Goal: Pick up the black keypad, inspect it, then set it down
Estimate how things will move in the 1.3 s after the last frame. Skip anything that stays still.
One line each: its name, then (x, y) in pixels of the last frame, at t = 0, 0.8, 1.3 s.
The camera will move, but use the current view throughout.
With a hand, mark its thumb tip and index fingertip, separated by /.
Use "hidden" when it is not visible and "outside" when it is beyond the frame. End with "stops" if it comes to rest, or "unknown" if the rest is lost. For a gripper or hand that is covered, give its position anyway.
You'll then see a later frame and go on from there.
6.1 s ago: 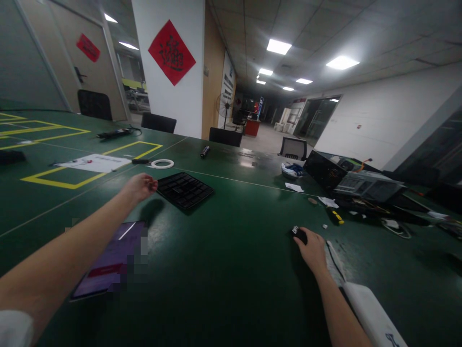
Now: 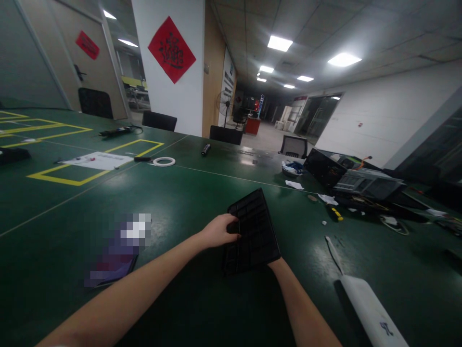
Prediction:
black keypad: (250, 231) (183, 188) (183, 188)
left hand: (238, 238)/(239, 226) (181, 187)/(174, 188) unknown
right hand: (256, 228)/(246, 229) (296, 234)/(299, 226) (296, 234)/(299, 225)

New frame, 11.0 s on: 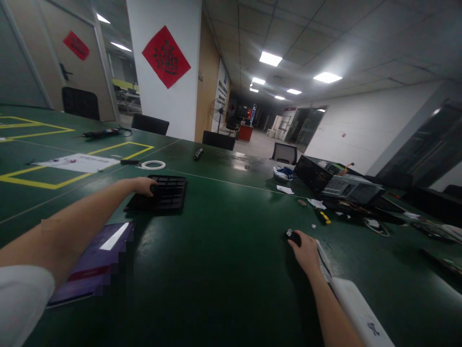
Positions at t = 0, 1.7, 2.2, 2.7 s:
black keypad: (159, 194) (232, 239) (237, 247) (236, 248)
left hand: (153, 192)/(159, 186) (225, 246)/(224, 233) (212, 232)/(213, 223) (221, 234)/(219, 234)

